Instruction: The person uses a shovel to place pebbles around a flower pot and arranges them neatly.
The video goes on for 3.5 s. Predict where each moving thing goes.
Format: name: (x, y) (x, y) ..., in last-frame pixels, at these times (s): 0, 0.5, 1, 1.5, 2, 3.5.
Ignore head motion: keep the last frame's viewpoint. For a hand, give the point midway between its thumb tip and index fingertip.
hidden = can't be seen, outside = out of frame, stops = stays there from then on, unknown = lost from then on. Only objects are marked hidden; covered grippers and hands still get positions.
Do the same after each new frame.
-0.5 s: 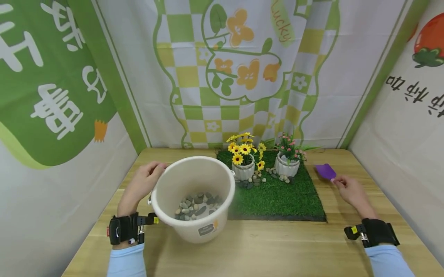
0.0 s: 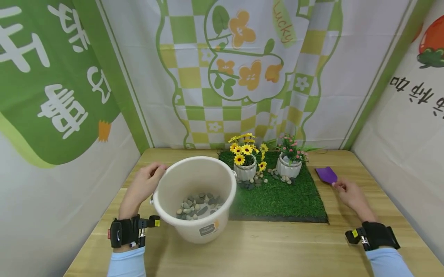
white plastic bucket of pebbles: (196, 199) (196, 199) (196, 199) (196, 199) (196, 198) (178, 172)
left hand: (162, 166) (157, 171) (154, 173) (150, 181) (156, 187) (141, 161)
right hand: (326, 184) (324, 183) (297, 170) (249, 169) (223, 169) (204, 147)

